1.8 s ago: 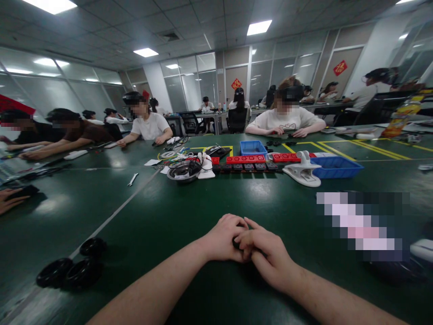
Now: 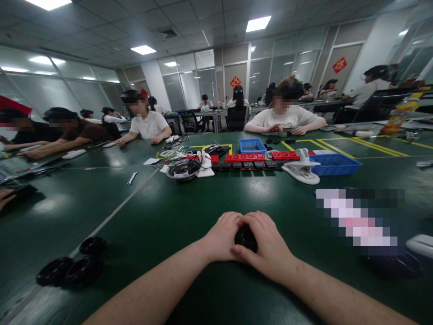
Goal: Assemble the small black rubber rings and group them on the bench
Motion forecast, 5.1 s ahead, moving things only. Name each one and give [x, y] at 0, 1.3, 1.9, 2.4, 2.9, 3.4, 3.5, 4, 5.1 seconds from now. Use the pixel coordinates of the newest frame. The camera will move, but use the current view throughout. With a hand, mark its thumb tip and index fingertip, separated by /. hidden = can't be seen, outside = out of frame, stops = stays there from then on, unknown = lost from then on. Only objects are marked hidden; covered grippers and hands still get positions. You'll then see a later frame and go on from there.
small black rubber ring: [246, 238] [240, 247] [247, 240] [247, 240] [240, 245] [248, 242] [248, 241] [244, 237] [250, 241]
left hand: [251, 261]/[252, 228] [249, 254]/[254, 236] [259, 266]/[248, 223] [253, 256]/[245, 235] [249, 256]/[249, 238] [257, 262]/[245, 231] [255, 258]/[243, 235] [249, 246]/[242, 232] [256, 256]/[246, 239]
right hand: [238, 246]/[238, 229] [244, 261]/[232, 257] [247, 234]/[248, 215] [240, 241]/[246, 232] [249, 262]/[240, 271] [243, 241]/[251, 222] [240, 244]/[249, 229] [244, 239]/[239, 226] [242, 241]/[243, 228]

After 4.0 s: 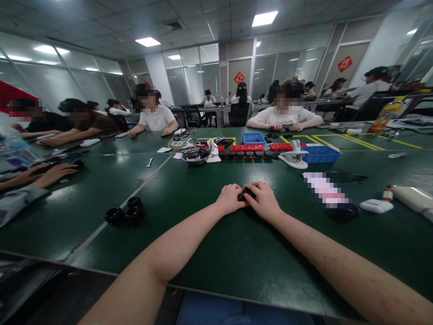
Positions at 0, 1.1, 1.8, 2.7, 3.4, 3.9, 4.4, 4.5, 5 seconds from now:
left hand: [249, 203]/[245, 195] [254, 208]/[247, 199] [249, 208]/[249, 201] [255, 211]/[249, 200] [250, 211]/[247, 200] [253, 214]/[252, 195] [256, 213]/[248, 199] [256, 212]/[249, 199] [250, 210]/[247, 198]
right hand: [247, 194]/[243, 188] [245, 196]/[246, 188] [248, 199]/[243, 199] [248, 196]/[247, 184] [254, 200]/[245, 200] [251, 195]/[245, 192] [244, 194]/[250, 194] [245, 193]/[251, 194] [247, 198]/[244, 195]

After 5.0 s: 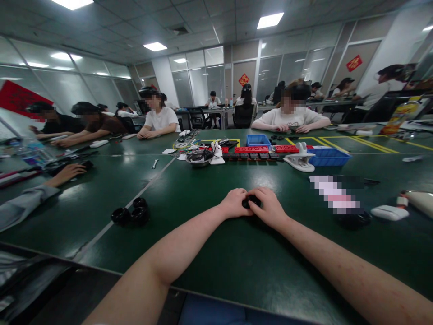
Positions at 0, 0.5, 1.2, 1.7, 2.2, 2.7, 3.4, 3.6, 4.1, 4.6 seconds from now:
left hand: [254, 213]/[251, 202] [257, 217]/[254, 200] [258, 213]/[250, 204] [252, 214]/[251, 204] [258, 221]/[256, 196] [257, 215]/[251, 203] [251, 214]/[253, 207] [254, 216]/[255, 203] [260, 217]/[251, 204] [256, 214]/[251, 203]
right hand: [251, 202]/[248, 198] [249, 204]/[246, 196] [248, 198]/[253, 197] [252, 206]/[246, 209] [249, 205]/[246, 195] [247, 200]/[251, 192] [254, 209]/[249, 216] [254, 208]/[245, 206] [248, 199]/[252, 196] [250, 200]/[251, 197]

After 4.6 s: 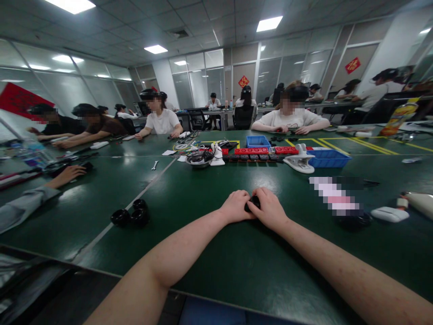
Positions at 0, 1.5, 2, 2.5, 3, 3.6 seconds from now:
right hand: [250, 201]/[251, 198] [250, 199]/[252, 195] [254, 207]/[246, 210] [251, 205]/[246, 195] [249, 200]/[251, 194] [254, 211]/[248, 216]

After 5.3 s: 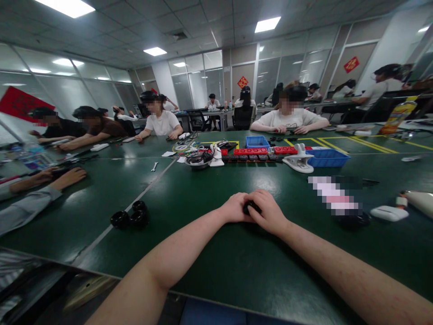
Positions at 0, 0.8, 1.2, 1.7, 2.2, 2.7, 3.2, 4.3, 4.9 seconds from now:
right hand: [251, 208]/[245, 205] [247, 202]/[252, 200] [252, 207]/[247, 205] [249, 208]/[245, 200] [246, 203]/[253, 200] [253, 207]/[246, 206] [252, 208]/[246, 206] [252, 205]/[248, 204] [248, 204]/[248, 197]

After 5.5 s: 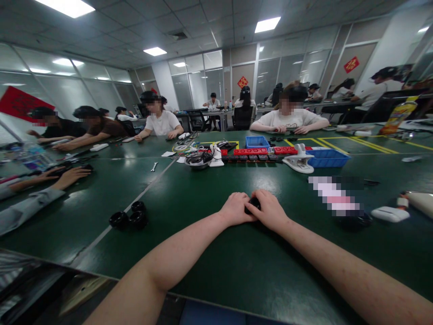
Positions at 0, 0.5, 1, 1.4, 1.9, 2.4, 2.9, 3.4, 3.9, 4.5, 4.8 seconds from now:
right hand: [247, 203]/[251, 201] [253, 209]/[247, 209] [248, 207]/[247, 199] [246, 204]/[251, 201] [247, 205]/[250, 202] [254, 210]/[245, 209] [247, 204]/[251, 199] [251, 205]/[249, 203] [254, 212]/[247, 214] [247, 204]/[251, 201] [247, 204]/[251, 201]

